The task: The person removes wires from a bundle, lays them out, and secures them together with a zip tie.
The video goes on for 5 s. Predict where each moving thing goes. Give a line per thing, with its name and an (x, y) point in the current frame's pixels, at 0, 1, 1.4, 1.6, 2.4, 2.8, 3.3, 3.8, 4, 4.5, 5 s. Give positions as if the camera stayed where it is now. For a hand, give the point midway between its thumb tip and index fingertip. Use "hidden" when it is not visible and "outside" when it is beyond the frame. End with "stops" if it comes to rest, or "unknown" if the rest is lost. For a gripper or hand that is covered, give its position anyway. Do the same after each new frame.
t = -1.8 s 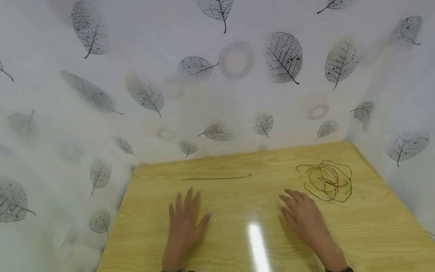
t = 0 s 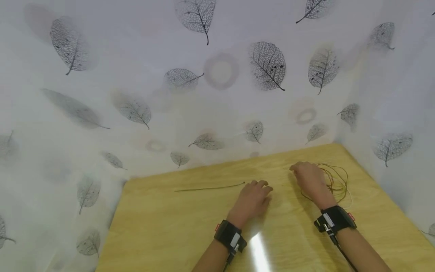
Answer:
dark brown wire: (329, 178) (323, 179) (312, 177) (308, 176) (305, 176) (276, 191) (267, 189) (265, 187) (262, 186) (253, 190) (243, 196)
left hand: (271, 194) (263, 193) (265, 189) (265, 190) (260, 198) (235, 202) (214, 204) (205, 203) (199, 202) (186, 209) (178, 216)
right hand: (294, 171) (283, 175) (266, 197) (265, 203) (271, 196) (286, 187) (302, 179) (316, 172) (320, 171) (320, 171) (316, 173)

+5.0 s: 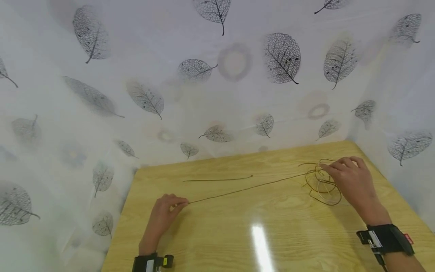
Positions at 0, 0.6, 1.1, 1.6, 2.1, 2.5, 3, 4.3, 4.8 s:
dark brown wire: (255, 187) (245, 207) (245, 213) (242, 218) (242, 219) (244, 218) (243, 218) (255, 214) (255, 214)
yellow-green wire: hidden hidden (320, 179) (320, 179) (320, 179) (320, 179) (320, 179) (295, 186) (295, 171)
left hand: (187, 205) (179, 217) (179, 220) (181, 221) (188, 222) (193, 222) (195, 215) (279, 180) (274, 174)
right hand: (327, 169) (321, 195) (320, 208) (307, 213) (297, 214) (291, 213) (300, 198) (290, 177) (304, 171)

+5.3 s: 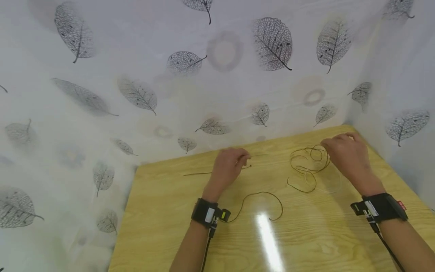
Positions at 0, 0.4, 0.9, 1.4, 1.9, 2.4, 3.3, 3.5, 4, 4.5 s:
yellow-green wire: (292, 151) (284, 149) (268, 161) (250, 185) (245, 191) (239, 210) (239, 217) (239, 216) (242, 213) (242, 213)
dark brown wire: (306, 174) (306, 174) (306, 174) (306, 174) (306, 174) (306, 174) (306, 174) (306, 174) (306, 174) (324, 175)
left hand: (250, 157) (232, 162) (201, 177) (180, 204) (174, 208) (177, 213) (184, 215) (184, 214) (198, 193) (229, 183)

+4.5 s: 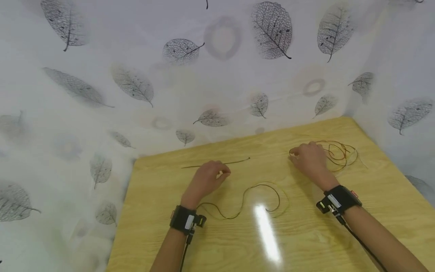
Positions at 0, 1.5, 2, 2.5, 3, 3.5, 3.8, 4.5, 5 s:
dark brown wire: (330, 156) (288, 145) (284, 143) (262, 156) (240, 171) (235, 207) (233, 215) (231, 212) (230, 194)
left hand: (229, 175) (233, 163) (206, 167) (186, 176) (173, 192) (170, 203) (174, 203) (179, 203) (183, 199)
right hand: (290, 156) (296, 151) (317, 141) (325, 140) (317, 150) (297, 179) (289, 185) (282, 189) (281, 190)

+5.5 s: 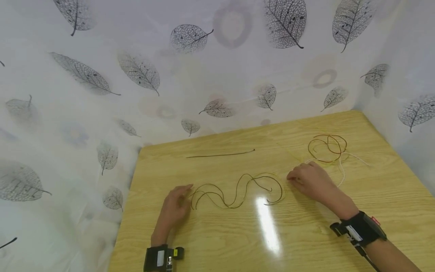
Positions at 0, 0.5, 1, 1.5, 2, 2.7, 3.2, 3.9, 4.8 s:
yellow wire: (324, 153) (324, 153) (310, 161) (310, 157) (313, 158) (323, 137) (281, 141) (248, 161) (235, 180)
red wire: (328, 147) (328, 147) (328, 147) (321, 153) (315, 157) (338, 142) (334, 144) (326, 139) (326, 139)
left hand: (189, 194) (199, 175) (247, 166) (285, 163) (301, 157) (280, 146) (214, 154) (172, 179) (179, 194)
right hand: (289, 181) (316, 156) (303, 159) (304, 153) (309, 149) (346, 131) (340, 128) (326, 145) (288, 182)

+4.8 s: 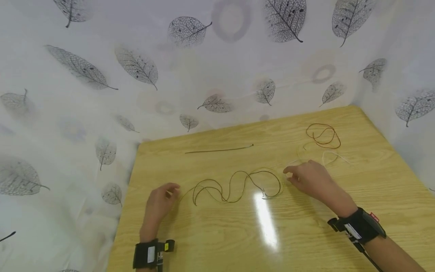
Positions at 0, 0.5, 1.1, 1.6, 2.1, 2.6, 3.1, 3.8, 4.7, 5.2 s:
white wire: (324, 160) (324, 160) (324, 160) (311, 167) (302, 153) (293, 142) (256, 151) (238, 170) (235, 169) (233, 168)
left hand: (178, 190) (182, 189) (193, 173) (262, 168) (294, 156) (265, 147) (197, 162) (185, 184) (197, 189) (198, 189)
right hand: (287, 177) (288, 183) (305, 172) (308, 174) (307, 154) (319, 138) (315, 141) (294, 167) (277, 181) (273, 184)

